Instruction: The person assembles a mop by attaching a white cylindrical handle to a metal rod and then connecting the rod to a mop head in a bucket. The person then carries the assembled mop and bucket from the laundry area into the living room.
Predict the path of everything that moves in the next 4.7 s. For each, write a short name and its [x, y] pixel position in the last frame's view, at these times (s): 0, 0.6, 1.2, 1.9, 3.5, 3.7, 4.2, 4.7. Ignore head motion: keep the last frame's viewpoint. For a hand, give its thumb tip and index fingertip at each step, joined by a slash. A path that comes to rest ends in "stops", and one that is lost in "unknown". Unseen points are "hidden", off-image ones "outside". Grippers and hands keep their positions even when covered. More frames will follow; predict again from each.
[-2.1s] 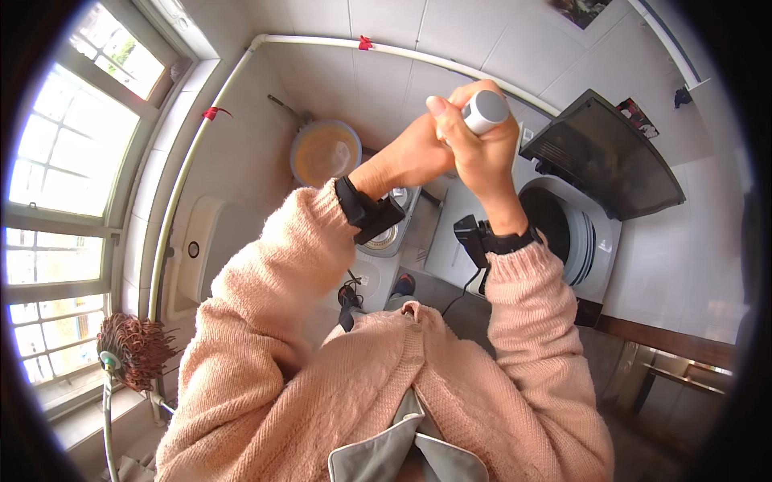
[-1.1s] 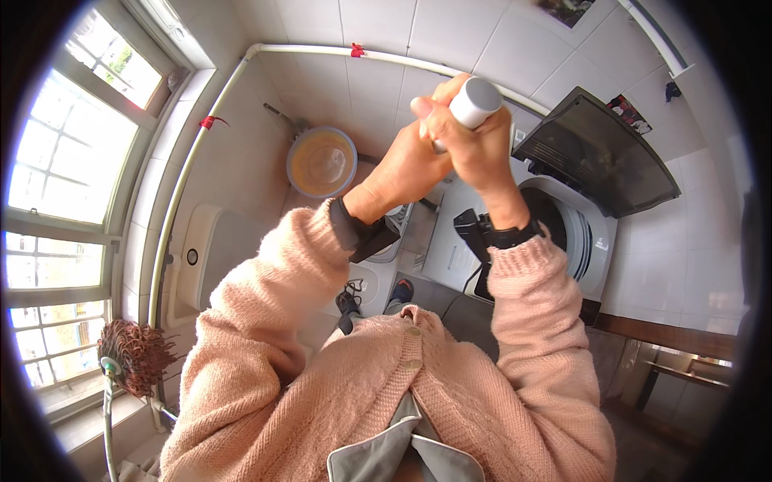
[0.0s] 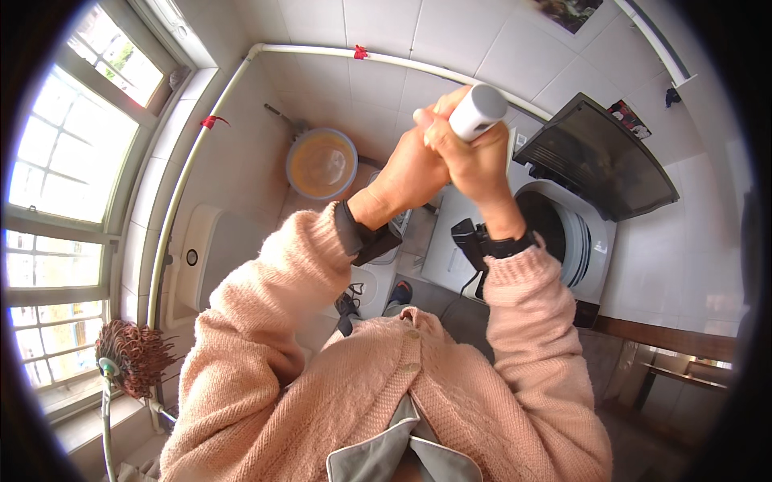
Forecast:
mop with white cylindrical handle: [475, 114] [416, 168] [468, 117] [412, 166] [449, 140] [440, 141] [408, 178] [454, 135]
left hand: [470, 149]/[467, 124] [423, 184]/[424, 173] [462, 157]/[469, 135] [427, 183]/[427, 162] [447, 171]/[453, 149] [441, 169]/[443, 155] [417, 192]/[421, 179] [453, 167]/[456, 146]
right hand: [419, 116]/[435, 117] [392, 167]/[407, 172] [419, 124]/[432, 125] [384, 172]/[394, 172] [404, 141]/[417, 146] [400, 145]/[411, 148] [384, 181]/[395, 180] [404, 137]/[416, 142]

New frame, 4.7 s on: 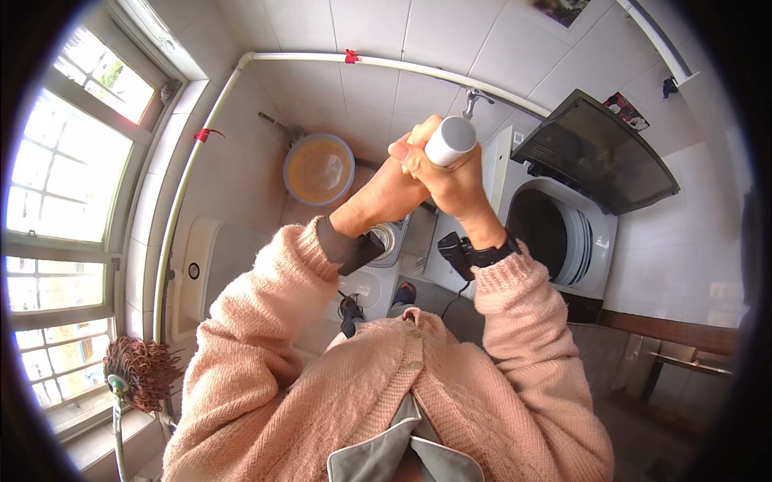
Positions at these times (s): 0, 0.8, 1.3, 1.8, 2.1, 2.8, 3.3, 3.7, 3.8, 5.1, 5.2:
mop with white cylindrical handle: [449, 142] [423, 166] [437, 152] [395, 181] [456, 143] [418, 167] [442, 164] [439, 143] [433, 146] [413, 166] [408, 174]
left hand: [449, 174]/[451, 153] [430, 184]/[432, 163] [444, 175]/[446, 158] [401, 198]/[406, 185] [442, 187]/[449, 159] [418, 188]/[417, 181] [433, 200]/[444, 170] [440, 174]/[443, 154] [436, 172]/[438, 157] [423, 181]/[420, 170] [416, 189]/[415, 180]
right hand: [398, 147]/[410, 153] [388, 181]/[401, 179] [395, 158]/[410, 161] [373, 189]/[383, 188] [403, 172]/[413, 166] [390, 173]/[402, 174] [398, 186]/[410, 181] [394, 149]/[406, 154] [393, 153]/[403, 158] [383, 168]/[393, 169] [382, 176]/[391, 176]

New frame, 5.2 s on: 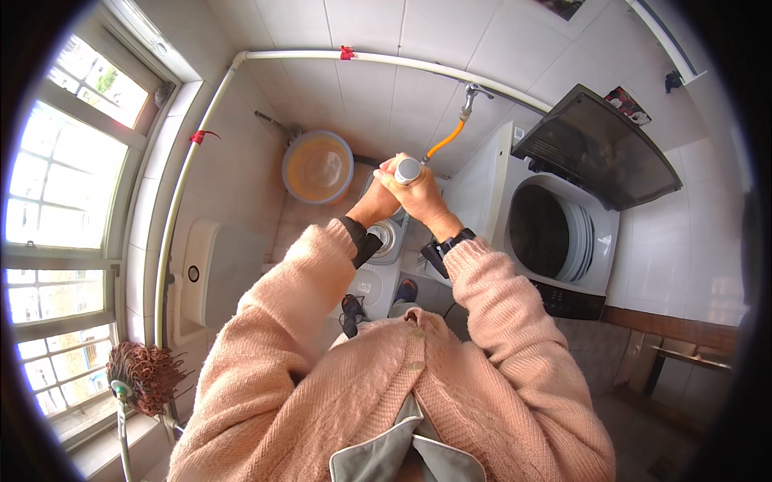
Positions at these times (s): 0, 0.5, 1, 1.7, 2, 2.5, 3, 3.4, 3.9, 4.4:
mop with white cylindrical handle: [407, 172] [442, 148] [419, 156] [432, 177] [443, 151] [409, 181] [467, 127] [427, 146] [403, 182] [444, 145]
left hand: [415, 187]/[415, 178] [429, 195]/[443, 170] [428, 181]/[428, 167] [415, 210]/[435, 186] [444, 181]/[451, 159] [419, 189]/[421, 178] [440, 194]/[457, 160] [434, 170]/[437, 154] [412, 201]/[421, 179] [445, 170]/[448, 147]
right hand: [381, 175]/[389, 175] [395, 180]/[406, 175] [382, 160]/[397, 162] [387, 201]/[402, 193] [388, 158]/[401, 161] [387, 184]/[394, 180] [403, 158]/[417, 160] [388, 156]/[398, 155] [383, 191]/[390, 184] [391, 155]/[401, 157]

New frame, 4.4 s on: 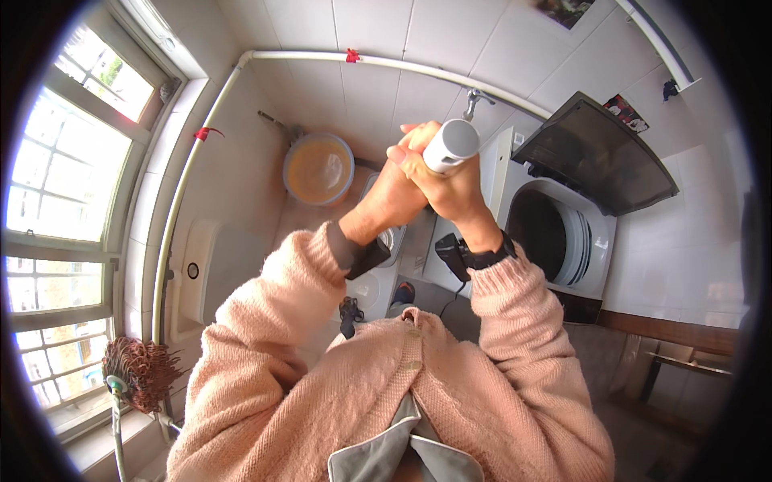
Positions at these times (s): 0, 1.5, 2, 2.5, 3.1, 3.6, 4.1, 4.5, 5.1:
mop with white cylindrical handle: [449, 147] [408, 174] [467, 146] [422, 159] [442, 174] [422, 148] [401, 189] [442, 124] [402, 182]
left hand: [448, 172]/[452, 149] [410, 190]/[412, 179] [438, 194]/[452, 169] [425, 179]/[425, 164] [425, 209]/[441, 184] [428, 174]/[431, 158] [410, 200]/[416, 186] [444, 171]/[450, 146] [407, 196]/[411, 186]
right hand: [398, 155]/[408, 158] [382, 176]/[390, 177] [405, 172]/[421, 170] [385, 166]/[393, 166] [396, 199]/[404, 193] [385, 157]/[396, 157] [381, 199]/[390, 193] [384, 150]/[400, 149] [380, 187]/[390, 184]

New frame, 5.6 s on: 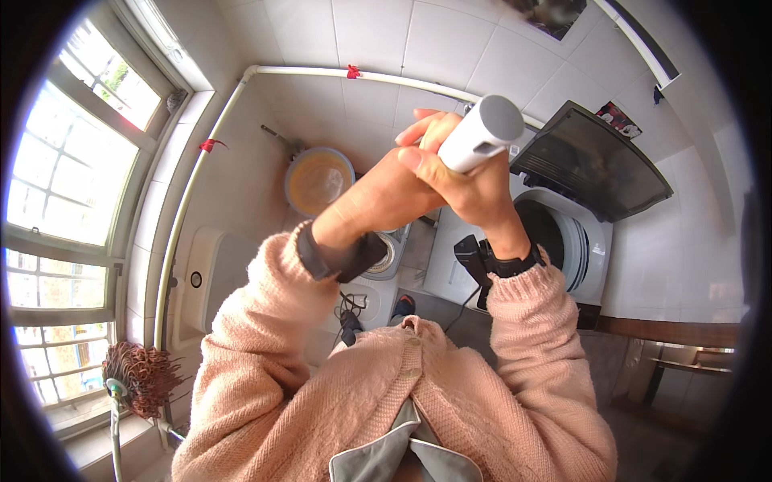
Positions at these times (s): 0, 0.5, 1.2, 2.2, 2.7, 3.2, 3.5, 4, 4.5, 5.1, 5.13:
mop with white cylindrical handle: [478, 136] [405, 174] [459, 139] [401, 194] [428, 153] [393, 197] [428, 159] [431, 153] [396, 186] [419, 154] [419, 156]
left hand: [448, 195]/[454, 169] [411, 190]/[412, 180] [443, 193]/[448, 164] [404, 215]/[414, 199] [431, 181]/[434, 163] [401, 212]/[404, 200] [423, 196]/[430, 174] [429, 183]/[432, 171] [406, 199]/[411, 193] [423, 184]/[429, 166] [421, 185]/[427, 168]
right hand: [409, 164]/[422, 165] [378, 180]/[387, 178] [397, 174]/[410, 170] [376, 207]/[383, 202] [385, 163]/[395, 167] [377, 208]/[382, 204] [395, 192]/[401, 186] [395, 166]/[398, 166] [380, 197]/[387, 178] [386, 168]/[395, 166] [384, 170]/[393, 168]

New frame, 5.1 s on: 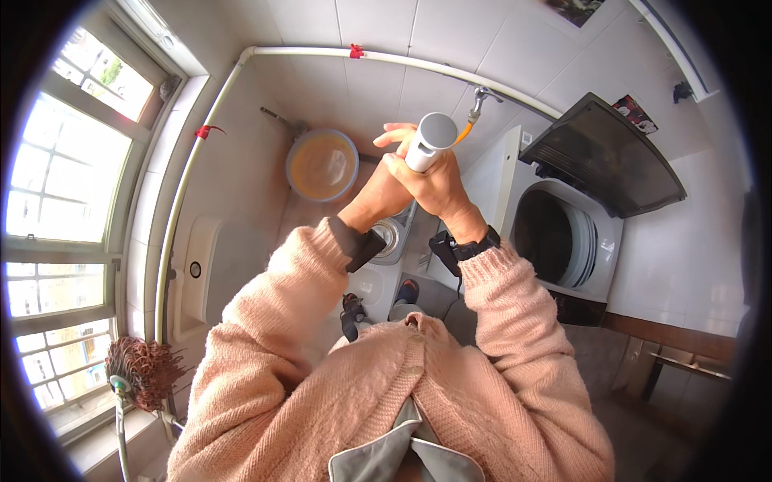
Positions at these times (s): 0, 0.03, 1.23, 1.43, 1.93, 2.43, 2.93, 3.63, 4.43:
mop with white cylindrical handle: [428, 143] [427, 144] [427, 160] [419, 163] [432, 166] [432, 160] [413, 186] [440, 143] [470, 132]
left hand: [431, 175]/[439, 156] [429, 176]/[435, 157] [425, 181]/[431, 162] [417, 179]/[423, 164] [430, 199]/[443, 174] [437, 190]/[443, 172] [414, 199]/[419, 188] [442, 171]/[441, 162] [445, 180]/[461, 156]
right hand: [391, 159]/[401, 157] [390, 160]/[400, 158] [386, 170]/[399, 174] [390, 171]/[399, 171] [395, 189]/[409, 185] [395, 168]/[406, 170] [389, 196]/[397, 190] [401, 153]/[413, 157] [416, 162]/[429, 157]

